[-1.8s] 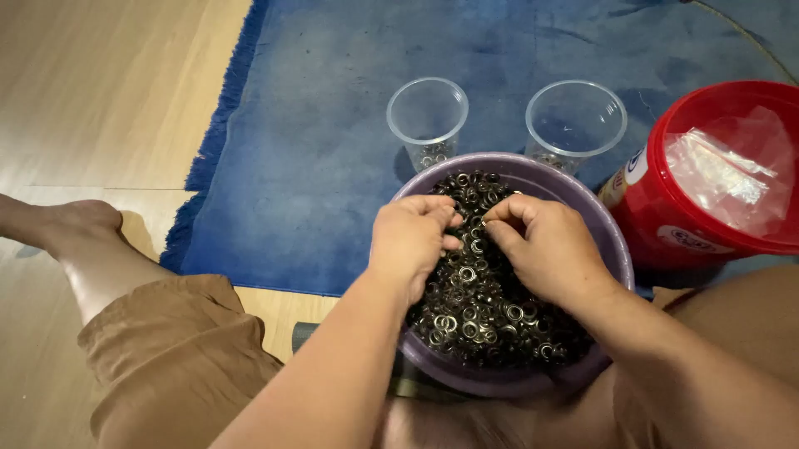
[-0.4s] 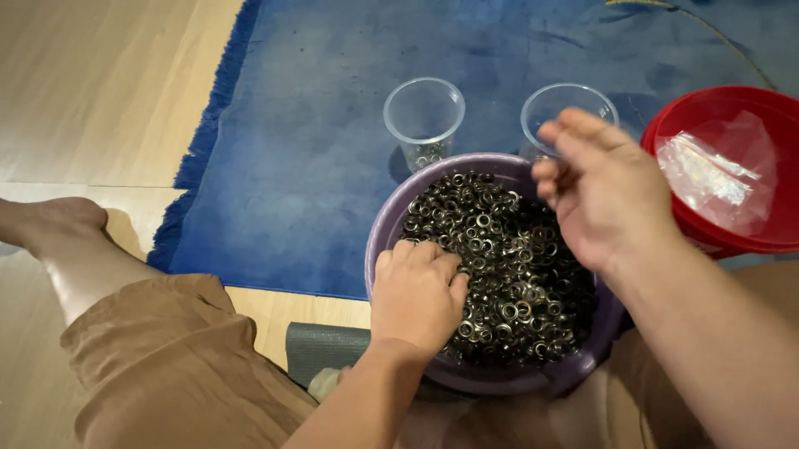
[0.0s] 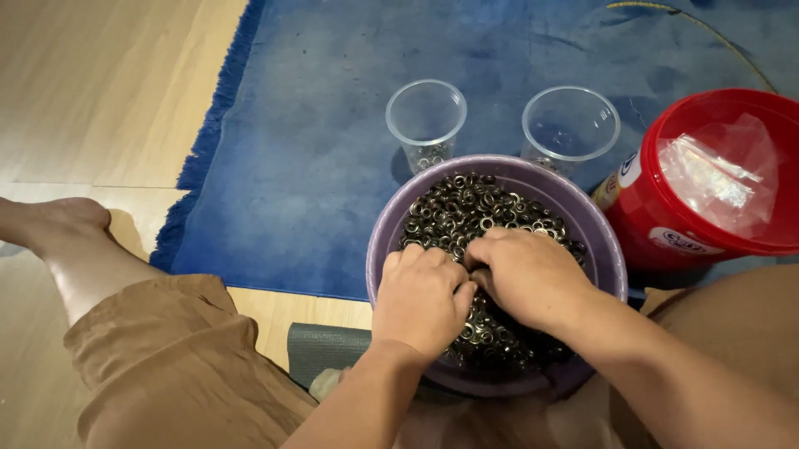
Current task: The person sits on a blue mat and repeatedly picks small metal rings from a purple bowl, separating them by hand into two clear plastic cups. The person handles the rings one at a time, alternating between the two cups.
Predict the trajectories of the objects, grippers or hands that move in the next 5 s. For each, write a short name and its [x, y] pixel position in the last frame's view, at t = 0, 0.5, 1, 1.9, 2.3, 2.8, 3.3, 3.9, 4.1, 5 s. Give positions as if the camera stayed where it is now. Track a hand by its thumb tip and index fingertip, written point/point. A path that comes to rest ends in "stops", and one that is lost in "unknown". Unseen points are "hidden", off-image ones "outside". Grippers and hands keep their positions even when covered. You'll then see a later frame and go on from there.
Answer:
small metal ring: hidden hidden [458, 274] [419, 117] hidden hidden hidden hidden hidden hidden
small metal ring: hidden hidden hidden [483, 227] [494, 210] hidden hidden hidden hidden hidden
left hand: [470, 286]/[460, 285] [470, 285]/[460, 287] [458, 264]/[456, 258] [412, 115]/[414, 96] [491, 220]/[494, 207] [433, 134]/[428, 119] [459, 178]/[466, 181] [467, 276]/[466, 259] [465, 278]/[460, 272] [471, 244]/[474, 227]
right hand: [477, 277]/[475, 269] [483, 277]/[484, 283] [477, 282]/[468, 265] [487, 226]/[483, 228] [496, 207]/[493, 212] [490, 215]/[487, 205] [489, 215]/[491, 200] [486, 265]/[489, 266] [481, 289]/[479, 274] [476, 234]/[481, 245]

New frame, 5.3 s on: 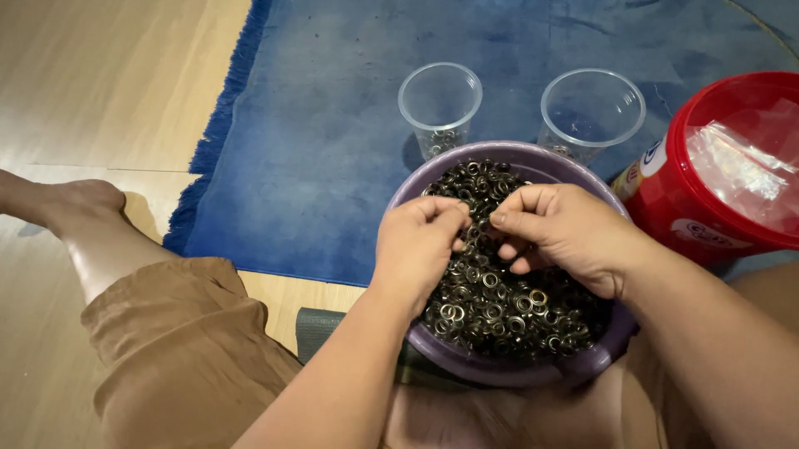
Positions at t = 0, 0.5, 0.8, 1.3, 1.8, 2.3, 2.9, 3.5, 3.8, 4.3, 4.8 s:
small metal ring: [464, 210] [442, 92] hidden hidden hidden hidden hidden hidden hidden hidden hidden
small metal ring: hidden hidden hidden hidden hidden [478, 222] [485, 221] [485, 228] [583, 121] hidden hidden
left hand: [463, 207]/[469, 208] [437, 102]/[447, 94] [453, 143]/[449, 123] [460, 156]/[471, 162] [444, 140]/[445, 138] [473, 231]/[476, 226] [476, 235]/[482, 233] [469, 237]/[484, 242] [465, 238]/[466, 259] [467, 261]/[471, 260] [475, 278]/[472, 267]
right hand: [490, 222]/[494, 228] [495, 217]/[496, 230] [498, 199]/[508, 212] [506, 199]/[504, 205] [465, 279]/[468, 270] [486, 223]/[484, 230] [489, 225]/[489, 214] [488, 224]/[489, 225] [589, 130]/[583, 119] [601, 123]/[614, 100] [493, 263]/[487, 234]

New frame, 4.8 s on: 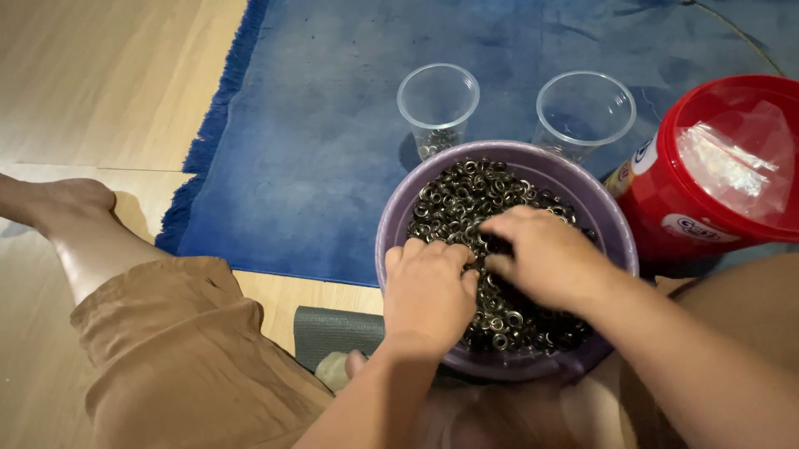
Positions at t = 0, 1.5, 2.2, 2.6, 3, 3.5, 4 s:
small metal ring: hidden [474, 227] [430, 90] hidden hidden hidden hidden
left hand: [470, 273]/[467, 264] [474, 235]/[476, 233] [379, 116]/[394, 86] [452, 164]/[455, 169] [458, 266]/[461, 259] [466, 231]/[467, 224] [457, 204]/[462, 204]
right hand: [488, 259]/[482, 231] [484, 231]/[482, 239] [490, 218]/[487, 227] [464, 280]/[462, 256] [482, 235]/[483, 236] [488, 230]/[477, 226] [486, 219]/[480, 207]

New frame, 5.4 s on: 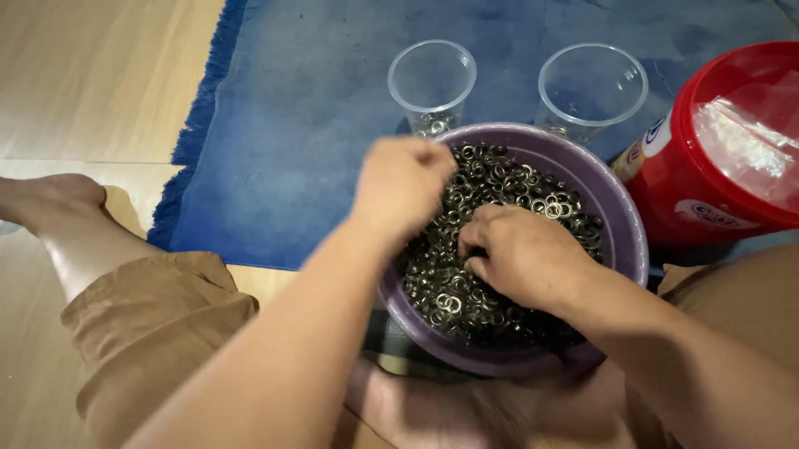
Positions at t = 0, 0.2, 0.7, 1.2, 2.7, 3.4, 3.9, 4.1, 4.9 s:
left hand: [448, 164]/[455, 163] [466, 226]/[477, 219] [469, 241]/[469, 232] [464, 238]/[469, 230] [492, 208]/[497, 194] [441, 136]/[446, 146] [452, 157]/[455, 171] [470, 247]/[475, 231] [480, 256]/[480, 250]
right hand: [472, 263]/[466, 251] [477, 236]/[478, 237] [479, 218]/[474, 220] [505, 214]/[489, 202] [488, 188]/[490, 174] [501, 221]/[495, 202] [497, 232]/[494, 233] [488, 229]/[489, 231] [489, 253]/[486, 245]

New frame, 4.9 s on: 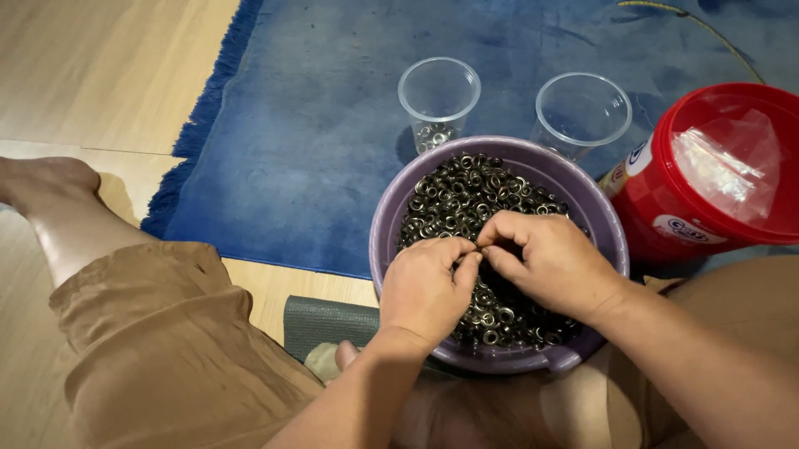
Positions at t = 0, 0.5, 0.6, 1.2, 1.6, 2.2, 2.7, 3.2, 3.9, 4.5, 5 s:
small metal ring: [479, 249] [476, 245] [476, 245] [474, 250] [477, 247] [496, 227] hidden hidden hidden hidden hidden
left hand: [474, 257]/[474, 252] [472, 249]/[471, 248] [473, 250]/[472, 250] [472, 255]/[469, 254] [472, 252]/[472, 262] [478, 244]/[463, 230] [469, 251]/[458, 238] [469, 262]/[458, 241] [473, 262]/[464, 248] [467, 214]/[454, 202] [438, 93]/[421, 72]
right hand: [484, 254]/[481, 246] [482, 247]/[471, 243] [483, 246]/[473, 243] [482, 253]/[483, 254] [492, 250]/[487, 256] [502, 229]/[499, 240] [597, 81]/[596, 82] [586, 111]/[615, 74] [479, 247]/[475, 249] [487, 214]/[483, 213] [480, 266]/[475, 254]

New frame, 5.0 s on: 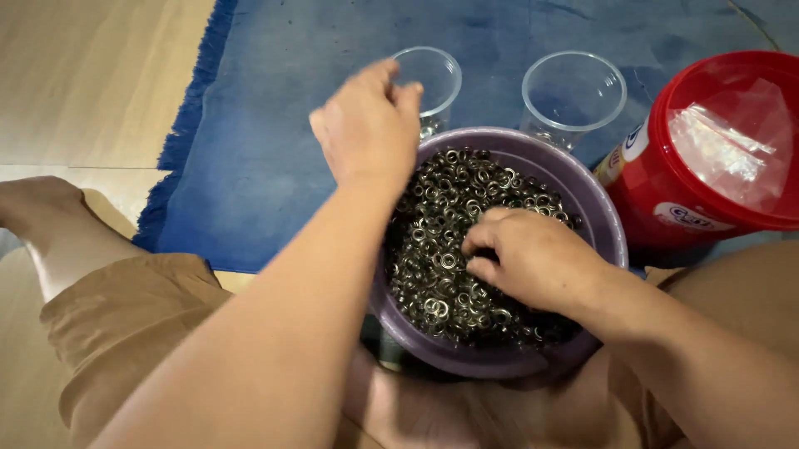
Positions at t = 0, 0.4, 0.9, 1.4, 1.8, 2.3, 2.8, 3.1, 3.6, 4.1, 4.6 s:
small metal ring: hidden [468, 210] [594, 88] hidden hidden hidden hidden hidden hidden hidden hidden
left hand: [415, 86]/[396, 64] [467, 252]/[463, 235] [463, 258]/[463, 256] [461, 247]/[459, 248] [462, 259]/[460, 251] [448, 235]/[451, 243] [452, 241]/[450, 251] [452, 244]/[452, 248] [454, 240]/[454, 250] [465, 258]/[464, 249] [434, 194]/[437, 195]
right hand: [472, 266]/[467, 253] [475, 211]/[472, 214] [596, 103]/[603, 82] [479, 260]/[473, 236] [471, 250]/[474, 251] [472, 230]/[468, 227] [463, 231]/[461, 228] [465, 226]/[459, 224] [462, 238]/[455, 234] [592, 101]/[604, 79] [475, 259]/[469, 236]

